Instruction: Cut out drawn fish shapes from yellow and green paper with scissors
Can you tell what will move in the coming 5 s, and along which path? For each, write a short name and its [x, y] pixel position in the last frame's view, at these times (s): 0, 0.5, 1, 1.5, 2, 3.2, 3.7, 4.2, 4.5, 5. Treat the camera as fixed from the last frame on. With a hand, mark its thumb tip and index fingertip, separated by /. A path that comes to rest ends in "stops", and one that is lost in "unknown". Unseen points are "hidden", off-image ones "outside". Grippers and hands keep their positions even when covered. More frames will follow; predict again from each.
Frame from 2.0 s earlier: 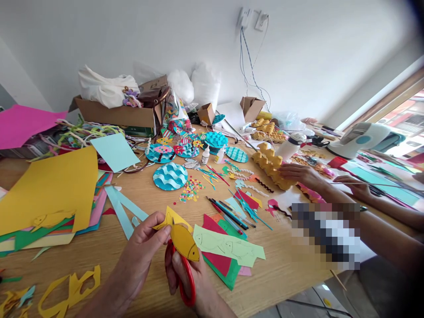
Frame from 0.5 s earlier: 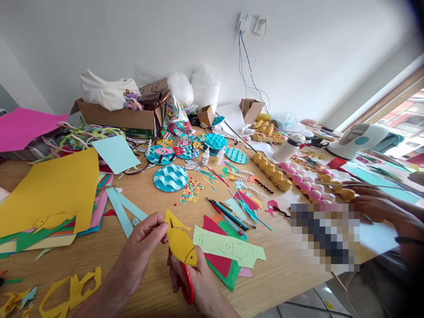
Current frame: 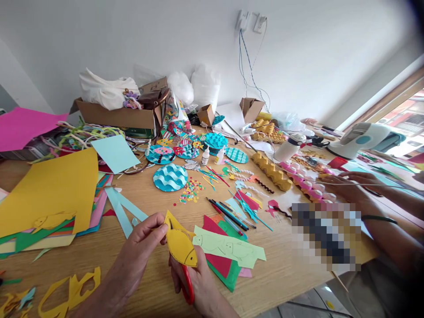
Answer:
red-handled scissors: [186, 279] [186, 285] [188, 288] [185, 288] [180, 298] [172, 224] [187, 183] [175, 177] [174, 175] [173, 179]
yellow paper fish: [180, 245] [178, 249] [179, 253] [178, 255] [171, 264] [149, 264] [146, 205] [127, 191] [127, 186] [114, 189]
left hand: [171, 226]/[165, 240] [171, 224]/[165, 239] [172, 226]/[166, 241] [172, 226]/[165, 243] [164, 233]/[155, 250] [158, 239]/[148, 249] [163, 211]/[160, 205] [152, 182]/[154, 186] [152, 178]/[152, 180] [148, 188]/[146, 183]
right hand: [169, 253]/[174, 272] [168, 260]/[172, 275] [166, 258]/[166, 278] [163, 257]/[164, 272] [157, 262]/[151, 267] [148, 243]/[167, 229] [168, 188]/[177, 182] [153, 181]/[163, 177] [153, 179]/[165, 175] [150, 181]/[164, 180]

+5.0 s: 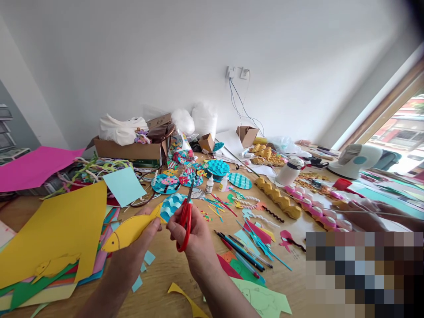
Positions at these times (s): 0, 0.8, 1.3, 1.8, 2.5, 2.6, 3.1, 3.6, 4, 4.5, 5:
red-handled scissors: [185, 218] [177, 286] [177, 289] [179, 288] [182, 290] [182, 290] [182, 293] [185, 298] [185, 298] [187, 299] [186, 302]
yellow paper fish: [130, 231] [123, 245] [124, 248] [128, 249] [130, 250] [130, 250] [130, 250] [133, 251] stops
left hand: [161, 227]/[159, 221] [158, 230]/[158, 237] [159, 236]/[160, 244] [161, 235]/[162, 244] [164, 238]/[166, 247] [164, 238]/[166, 248] [164, 241]/[164, 249] [166, 244]/[168, 251] [168, 245]/[168, 254] [168, 247]/[169, 255] [170, 251]/[170, 255]
right hand: [165, 222]/[177, 219] [160, 274]/[172, 296] [164, 275]/[173, 298] [163, 274]/[177, 298] [166, 277]/[179, 300] [166, 277]/[180, 301] [166, 281]/[183, 306] [168, 285]/[183, 312] [171, 283]/[183, 313] [169, 285]/[181, 313] [169, 290]/[185, 317]

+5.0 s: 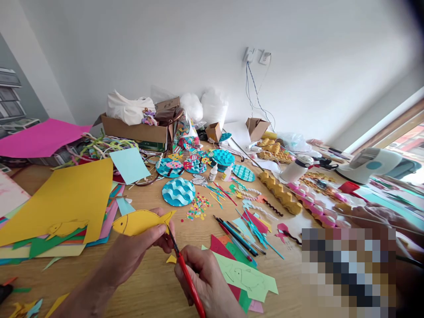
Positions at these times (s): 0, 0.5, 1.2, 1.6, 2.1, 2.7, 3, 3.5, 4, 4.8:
red-handled scissors: [185, 270] [184, 270] [184, 272] [184, 272] [183, 271] [184, 275] [187, 279] [192, 277] stops
yellow paper fish: [140, 222] [141, 223] [143, 224] [144, 224] [144, 224] [146, 237] [151, 244] [160, 250] [166, 258] [169, 260]
left hand: [172, 226]/[172, 229] [170, 226]/[172, 234] [169, 226]/[169, 235] [169, 227]/[169, 235] [171, 225]/[170, 236] [155, 234]/[160, 235] [162, 238]/[158, 247] [173, 233]/[167, 238] [177, 233]/[172, 243] [179, 231]/[171, 243]
right hand: [170, 258]/[183, 282] [175, 259]/[183, 284] [172, 261]/[184, 283] [173, 266]/[187, 284] [174, 264]/[186, 282] [178, 273]/[192, 287] [178, 274]/[192, 289] [180, 262]/[180, 280] [177, 260]/[179, 281] [181, 260]/[182, 281]

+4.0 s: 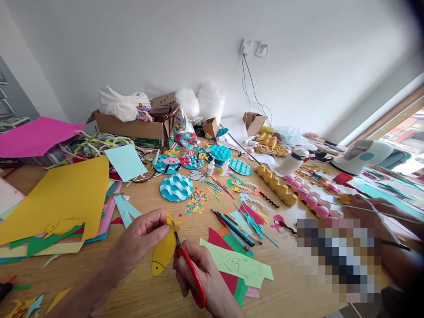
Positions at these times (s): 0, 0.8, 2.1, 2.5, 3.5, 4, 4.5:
red-handled scissors: [189, 265] [191, 265] [190, 268] [189, 270] [188, 272] [188, 277] [188, 280]
yellow paper fish: [164, 250] [166, 252] [164, 255] [163, 259] [159, 262] [154, 266] [151, 270]
left hand: [174, 226]/[169, 236] [175, 224]/[168, 236] [176, 227]/[168, 239] [176, 229]/[167, 241] [175, 233]/[160, 245] [173, 236]/[161, 251] [172, 240]/[157, 250]
right hand: [174, 252]/[177, 271] [178, 251]/[180, 272] [174, 255]/[186, 277] [173, 256]/[183, 277] [172, 260]/[185, 282] [173, 265]/[186, 285] [173, 267]/[186, 290]

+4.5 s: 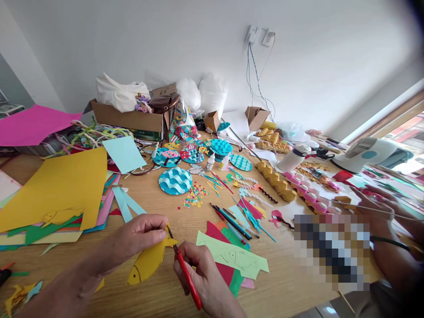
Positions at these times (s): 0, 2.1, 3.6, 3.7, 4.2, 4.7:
red-handled scissors: [185, 270] [180, 280] [207, 209] [214, 205] stops
yellow paper fish: [148, 261] [116, 264] [183, 227] [194, 222] stops
tiny yellow paper sliver: hidden [145, 282] [145, 282] [145, 282] [154, 279] hidden
left hand: [170, 232]/[155, 241] [137, 234]/[128, 248] [161, 236]/[165, 230] [147, 264]/[155, 261] [142, 271]/[151, 278] [87, 257]/[82, 271]
right hand: [171, 258]/[182, 280] [163, 276]/[183, 289] [189, 219]/[197, 209] [200, 215]/[205, 204] stops

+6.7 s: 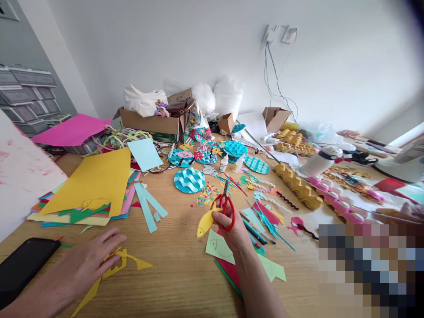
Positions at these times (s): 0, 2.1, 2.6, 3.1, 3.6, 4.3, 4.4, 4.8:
red-handled scissors: [224, 207] [216, 210] [258, 218] [266, 247] [264, 252] [313, 265] [296, 257] [251, 233]
yellow paper fish: [206, 222] hidden [103, 197] [103, 197] hidden hidden hidden hidden
light green paper strip with fish drawings: [232, 253] [232, 253] [232, 253] [245, 253] [244, 251] [266, 225] [265, 221] [248, 220]
right hand: [212, 213]/[215, 206] [201, 214]/[207, 210] [235, 217]/[241, 214] [265, 250]/[264, 249] [262, 254]/[258, 248] [284, 249]/[286, 255] [273, 246]/[273, 251] [241, 221]/[234, 230]

